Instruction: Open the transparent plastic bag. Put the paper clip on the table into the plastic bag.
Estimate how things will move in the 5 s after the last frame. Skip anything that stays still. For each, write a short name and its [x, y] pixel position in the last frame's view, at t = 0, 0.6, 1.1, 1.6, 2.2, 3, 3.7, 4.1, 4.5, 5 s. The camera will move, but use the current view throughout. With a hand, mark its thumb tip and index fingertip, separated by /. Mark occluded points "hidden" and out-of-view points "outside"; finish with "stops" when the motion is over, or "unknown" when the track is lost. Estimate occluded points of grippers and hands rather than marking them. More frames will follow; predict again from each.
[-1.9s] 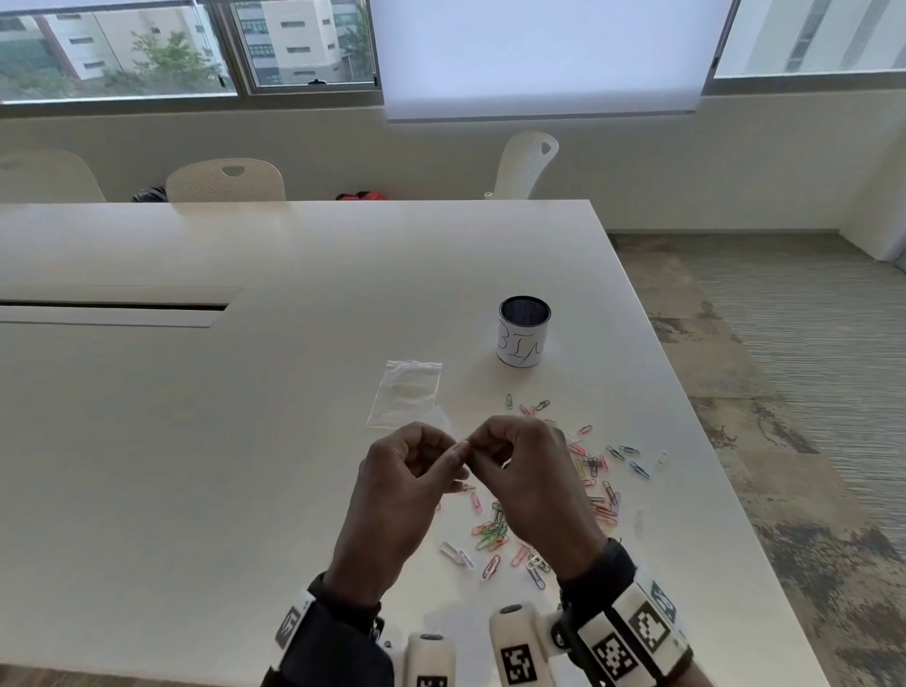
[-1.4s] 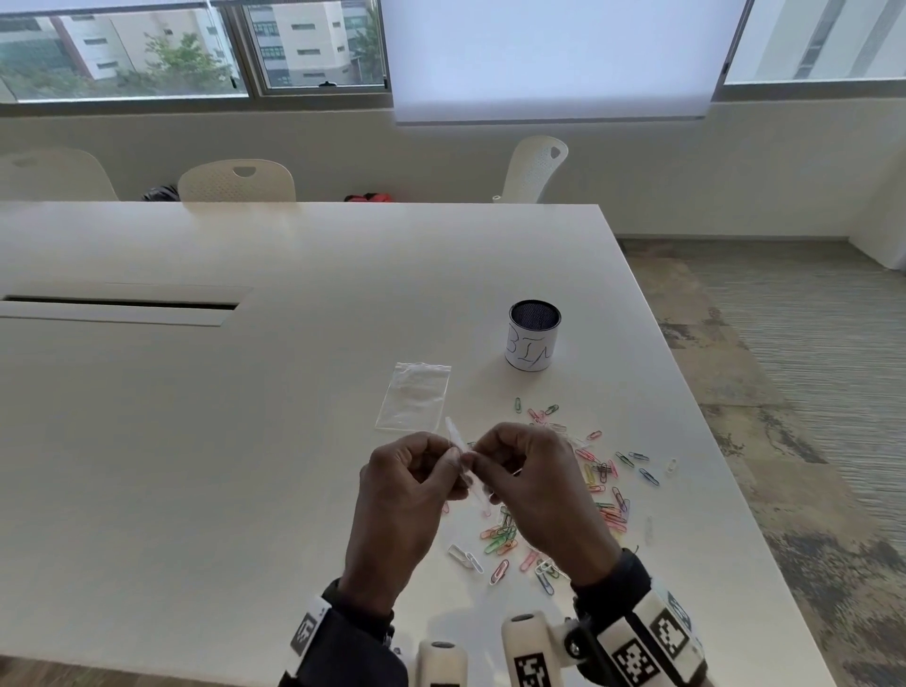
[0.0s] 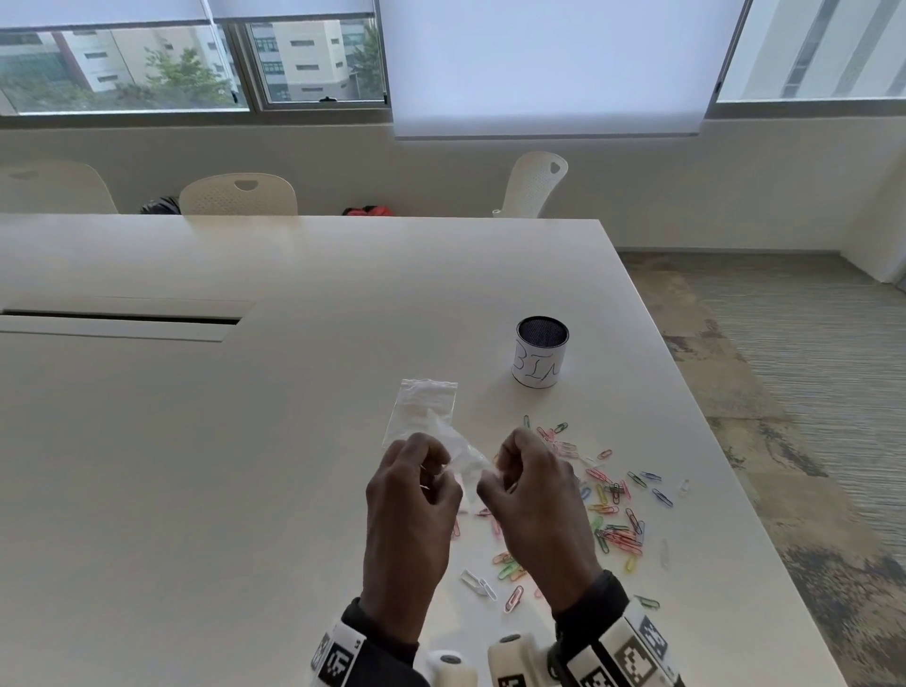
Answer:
transparent zip plastic bag: [462, 456] [474, 455] [477, 457] [458, 480] [422, 449] [409, 471] [421, 474] [425, 474] [416, 477] [400, 475]
small bunch of colored paper clips: hidden hidden hidden hidden [464, 479] [472, 485] [485, 469] [439, 450] hidden hidden
left hand: [447, 472]/[449, 464] [447, 475]/[454, 463] [484, 520]/[462, 428] [491, 529]/[487, 428] [439, 484]/[428, 418] [426, 498]/[415, 437] [441, 498]/[426, 443] [445, 497]/[429, 446] [436, 498]/[418, 448] [423, 497]/[402, 452]
right hand: [486, 475]/[502, 474] [488, 466]/[503, 454] [493, 451]/[507, 451] [471, 473]/[490, 451] [489, 434]/[497, 430] [469, 515]/[449, 485] [493, 478]/[493, 480] [434, 445]/[437, 438] [441, 442]/[437, 437] [433, 544]/[422, 522]

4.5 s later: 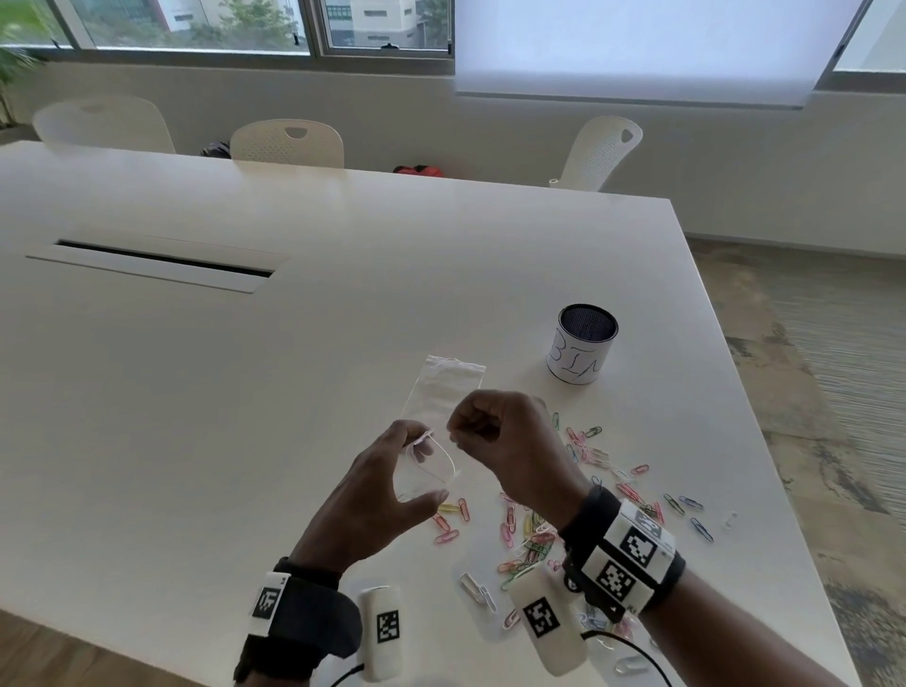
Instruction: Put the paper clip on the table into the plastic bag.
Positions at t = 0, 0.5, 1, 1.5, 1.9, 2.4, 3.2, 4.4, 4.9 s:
transparent zip plastic bag: [425, 469] [407, 465] [411, 468] [416, 467] [424, 467] [428, 467] [434, 472] [432, 471] [443, 468]
left hand: [443, 495]/[430, 438] [429, 493]/[413, 441] [428, 495]/[414, 443] [432, 496]/[420, 445] [437, 497]/[427, 447] [440, 495]/[432, 443] [448, 501]/[439, 450] [445, 496]/[438, 448] [454, 496]/[448, 448]
right hand: [456, 436]/[452, 431] [435, 541]/[426, 515] [471, 610]/[455, 582] [469, 568]/[448, 546] [498, 542]/[491, 513] [503, 524]/[493, 525] [513, 470]/[506, 458] [528, 419]/[520, 410] [556, 439]/[533, 438]

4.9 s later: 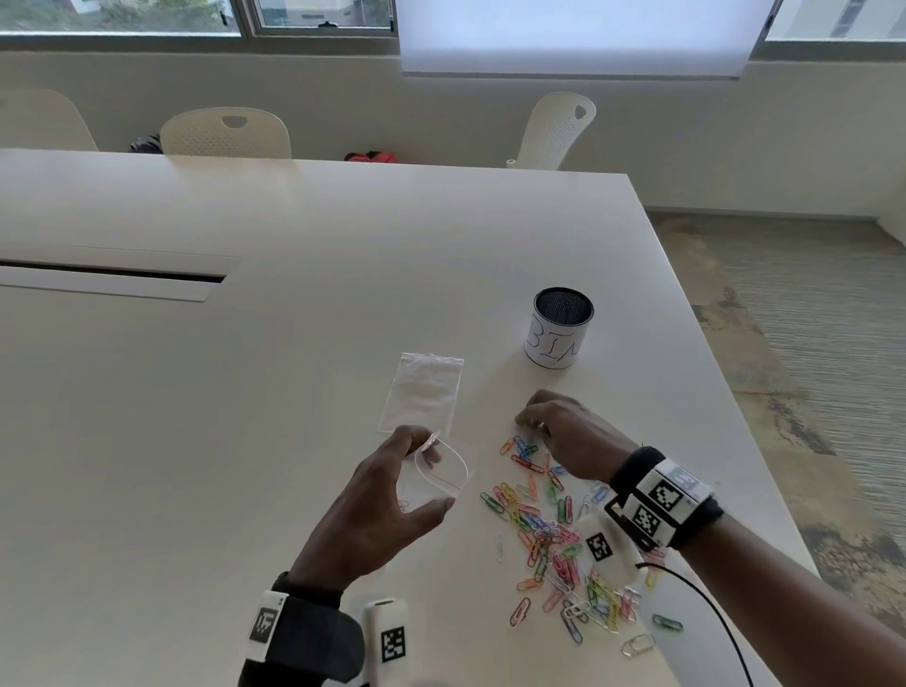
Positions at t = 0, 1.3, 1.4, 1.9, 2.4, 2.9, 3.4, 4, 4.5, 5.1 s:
small bunch of colored paper clips: hidden [526, 496] [527, 493] [494, 454] [408, 503] [407, 512] [414, 512] [420, 505] [421, 509] hidden
small bunch of colored paper clips: hidden hidden hidden [505, 518] [505, 518] [505, 518] [505, 518] [520, 511] [481, 473] [403, 512]
right hand: [543, 428]/[520, 428] [523, 488]/[522, 494] [529, 482]/[531, 490] [502, 459]/[500, 453] [472, 447]/[463, 438] [487, 520]/[475, 505] [530, 573]/[498, 509] [533, 505]/[527, 504] [514, 473]/[507, 461] [453, 447]/[442, 445]

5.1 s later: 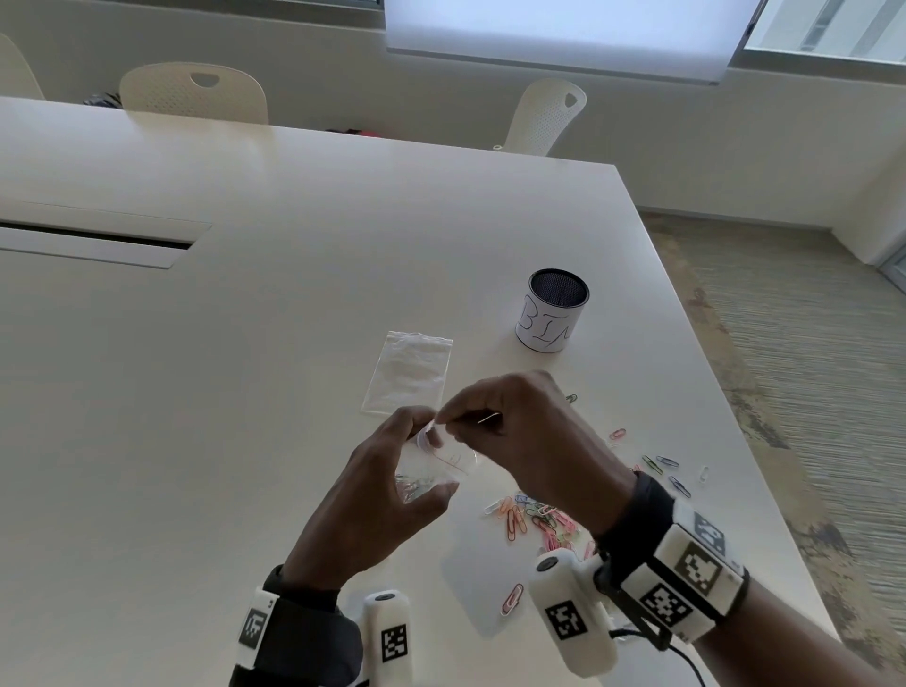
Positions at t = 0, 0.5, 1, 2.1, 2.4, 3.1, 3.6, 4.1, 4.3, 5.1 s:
transparent zip plastic bag: [435, 459] [447, 453] [452, 451] [457, 451] [455, 449] [445, 454] [451, 451] stops
small bunch of colored paper clips: hidden [559, 420] [555, 434] [549, 473] [551, 468] [467, 442] hidden hidden hidden hidden
left hand: [451, 485]/[444, 433] [464, 483]/[457, 425] [466, 480]/[461, 421] [471, 479]/[467, 418] [468, 478]/[464, 416] stops
right hand: [451, 425]/[440, 423] [590, 392]/[573, 380] [556, 431]/[543, 420] [544, 480]/[538, 478] [553, 461]/[553, 470] [468, 434]/[463, 424] [512, 484]/[505, 457] [536, 509]/[532, 478] [537, 537]/[529, 458] [547, 489]/[543, 487]

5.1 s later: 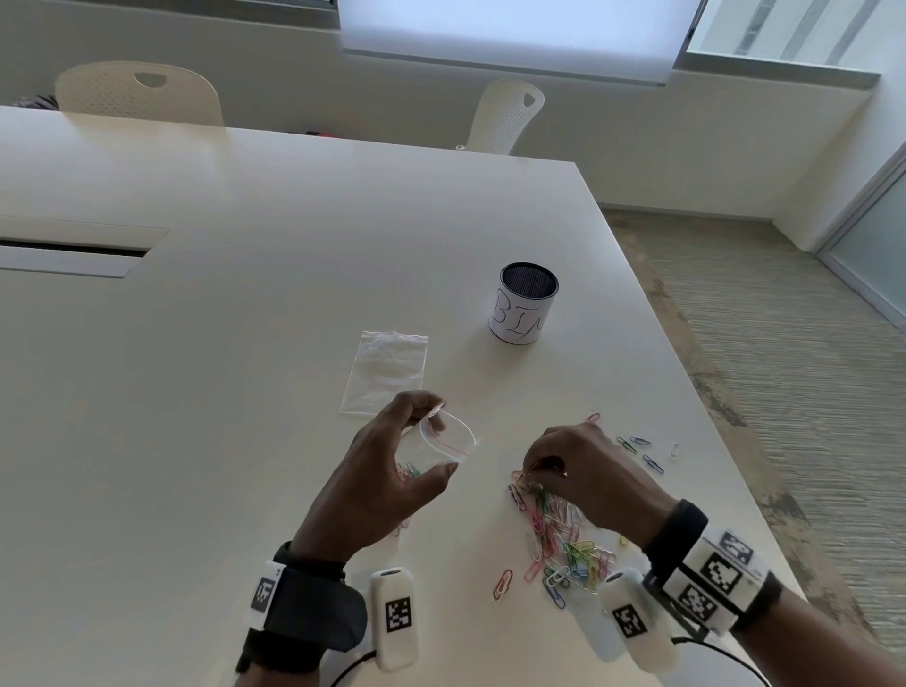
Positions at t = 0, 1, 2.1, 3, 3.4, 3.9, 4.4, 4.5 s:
small bunch of colored paper clips: [532, 480] [437, 421] hidden hidden hidden hidden hidden hidden
small bunch of colored paper clips: hidden hidden [594, 456] [596, 470] [579, 481] [564, 442] [473, 444] [461, 444]
right hand: [529, 475]/[526, 473] [457, 417]/[444, 412] [681, 417]/[663, 415] [581, 495]/[571, 453] [581, 476]/[583, 490] [568, 441]/[563, 433] [461, 427]/[454, 424] [446, 427]/[442, 426]

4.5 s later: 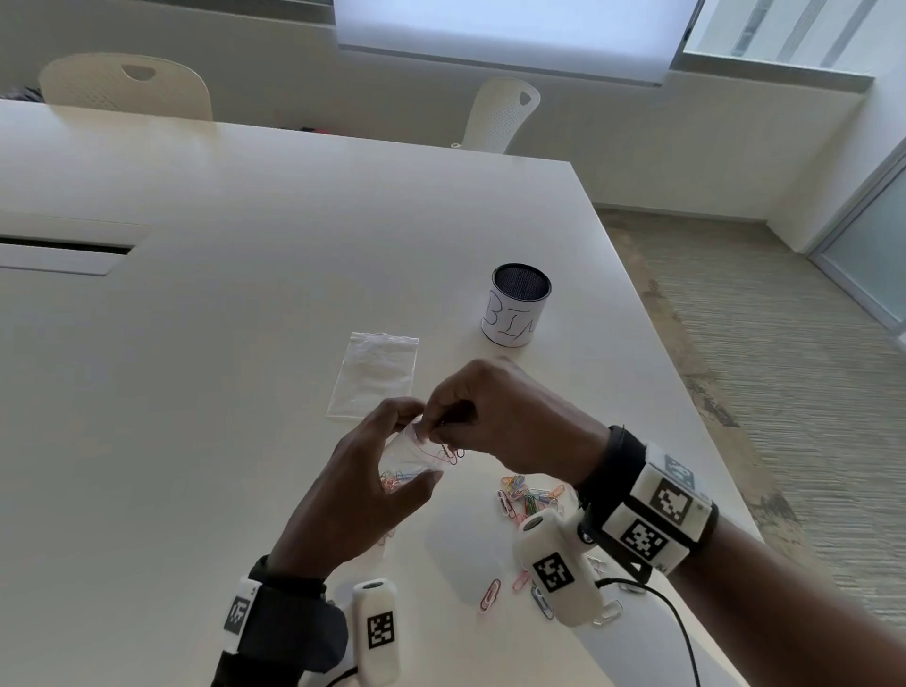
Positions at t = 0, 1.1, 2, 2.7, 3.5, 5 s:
small bunch of colored paper clips: hidden [530, 498] [529, 503] [452, 436] [430, 459] [434, 460]
right hand: [433, 434]/[429, 433] [507, 507]/[508, 501] [530, 496]/[525, 500] [455, 425]/[453, 417] [490, 500]/[482, 494] [527, 521]/[537, 470]

